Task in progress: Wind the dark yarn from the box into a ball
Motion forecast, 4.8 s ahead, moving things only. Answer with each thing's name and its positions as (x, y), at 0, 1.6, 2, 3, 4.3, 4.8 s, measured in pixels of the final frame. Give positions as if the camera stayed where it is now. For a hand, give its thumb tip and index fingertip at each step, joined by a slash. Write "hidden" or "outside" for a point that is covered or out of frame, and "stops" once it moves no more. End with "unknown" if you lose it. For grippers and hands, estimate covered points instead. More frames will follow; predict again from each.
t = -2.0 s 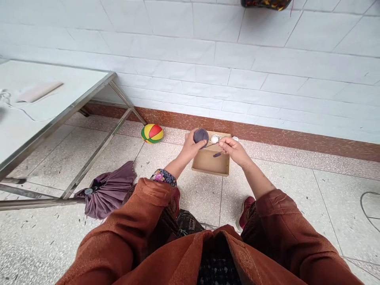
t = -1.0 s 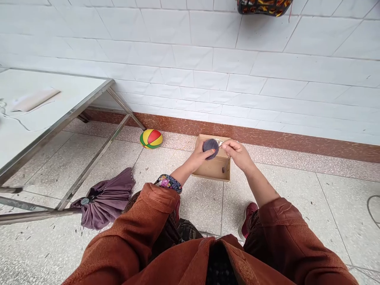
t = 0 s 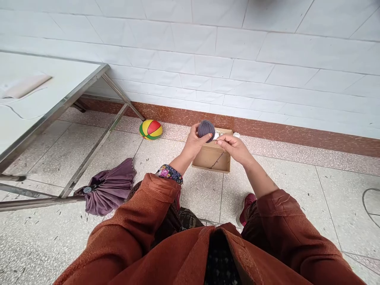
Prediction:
dark purple yarn ball: (205, 131) (213, 147) (200, 126) (211, 128) (211, 133) (212, 132)
left hand: (212, 135)/(206, 124) (213, 141)/(217, 136) (192, 125)/(202, 120) (207, 129)/(210, 121) (217, 138)/(213, 125) (208, 134)/(214, 120)

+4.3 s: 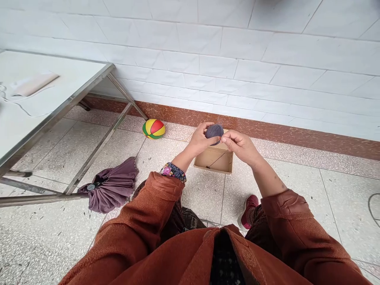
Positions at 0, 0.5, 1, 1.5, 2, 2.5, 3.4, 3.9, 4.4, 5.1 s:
dark purple yarn ball: (214, 133) (216, 132) (216, 128) (225, 143) (215, 123) (220, 141) (218, 134) (213, 124) (218, 141) (221, 137)
small dark yarn bundle: (208, 167) (214, 166) (219, 166) (220, 169) (228, 161) (221, 163) (225, 158) (230, 156) (232, 152) (230, 150)
left hand: (221, 138)/(216, 125) (212, 134)/(218, 121) (218, 132)/(217, 122) (222, 143)/(231, 128) (212, 123)/(215, 118) (223, 142)/(224, 136) (210, 128)/(223, 125) (207, 122)/(215, 120) (223, 143)/(224, 129) (212, 126)/(228, 129)
right hand: (222, 138)/(222, 144) (229, 134)/(229, 140) (224, 139)/(222, 144) (231, 129)/(232, 134) (226, 133)/(226, 138) (225, 134)/(226, 139) (229, 132)/(230, 138) (226, 137)/(226, 142) (228, 136)/(229, 142) (228, 136)/(229, 144)

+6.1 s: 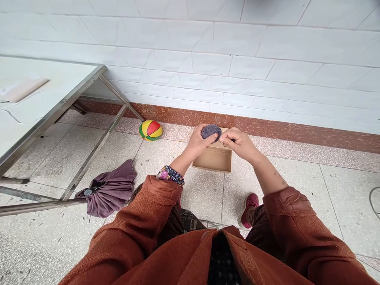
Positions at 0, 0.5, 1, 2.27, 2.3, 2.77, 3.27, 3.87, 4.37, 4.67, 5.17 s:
dark purple yarn ball: (212, 132) (212, 134) (206, 132) (214, 145) (215, 145) (207, 136) (214, 148) (211, 134) (210, 132) stops
small dark yarn bundle: (220, 157) (215, 164) (213, 162) (212, 167) (212, 166) (222, 168) (210, 169) (222, 164) (213, 167) (218, 165) (217, 164)
right hand: (220, 139)/(222, 144) (223, 134)/(224, 139) (219, 142)/(215, 142) (221, 137)/(220, 140) (223, 135)/(222, 138) (212, 148)/(214, 152) (219, 138)/(220, 142) (216, 140)/(218, 145) stops

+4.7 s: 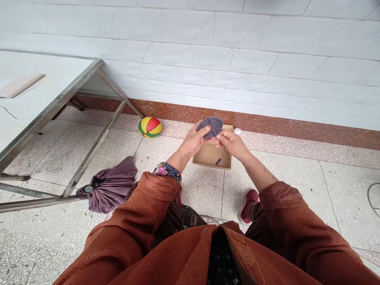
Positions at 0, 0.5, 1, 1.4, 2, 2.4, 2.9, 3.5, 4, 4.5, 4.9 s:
dark purple yarn ball: (210, 127) (208, 128) (210, 129) (210, 129) (211, 134) (214, 132) (218, 133) (233, 122) (222, 153) (215, 156) (216, 162)
small dark yarn bundle: (218, 162) (217, 161) (215, 161) (218, 159) (214, 162) (210, 163) (211, 166) (207, 176) (192, 177) stops
left hand: (211, 127)/(211, 123) (214, 130)/(210, 122) (217, 137)/(213, 120) (218, 140)/(214, 119) (213, 143)/(216, 124) (217, 142)/(217, 128) (207, 128)/(212, 121) (215, 164)/(215, 166) (214, 170)/(212, 168) (172, 138)/(176, 136) (175, 139)/(179, 138)
right hand: (216, 135)/(217, 141) (216, 136)/(217, 141) (216, 136)/(217, 142) (218, 135)/(217, 140) (217, 136)/(218, 133) (215, 139)/(215, 127) (216, 136)/(219, 128) (239, 119)/(231, 122) (222, 149)/(221, 152) (211, 160)/(212, 156) (194, 182)/(192, 180)

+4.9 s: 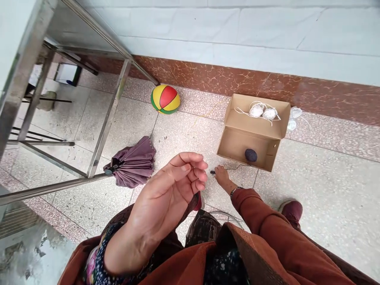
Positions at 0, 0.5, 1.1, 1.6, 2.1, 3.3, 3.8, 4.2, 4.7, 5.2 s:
small dark yarn bundle: (213, 172) (211, 170) (272, 229) (267, 277) outside outside (277, 228) (257, 190) (282, 201) (296, 222)
left hand: (190, 164)/(200, 160) (210, 166)/(214, 158) outside/(287, 270) outside unknown
right hand: (215, 175)/(214, 171) (212, 173)/(210, 172) (308, 284)/(301, 256) outside unknown

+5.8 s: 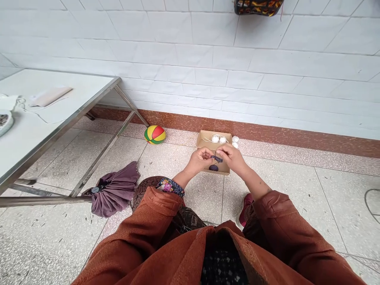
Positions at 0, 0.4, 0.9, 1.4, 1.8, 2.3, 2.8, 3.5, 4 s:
small dark yarn bundle: (217, 159) (213, 152) (220, 157) (212, 153) (220, 157) (212, 155) (216, 154) (221, 159) (216, 156)
left hand: (216, 160)/(212, 157) (211, 153)/(207, 147) (218, 159)/(216, 152) (213, 155)/(210, 153) (218, 159)/(213, 154) (214, 158)/(212, 150) (213, 155)/(210, 144) (218, 161)/(215, 157) (212, 160)/(214, 152)
right hand: (218, 151)/(217, 154) (207, 167)/(207, 170) (217, 152)/(215, 156) (215, 159)/(212, 160) (214, 156)/(213, 161) (217, 156)/(214, 158) (211, 163)/(210, 167) (226, 148)/(224, 152) (222, 154)/(219, 157)

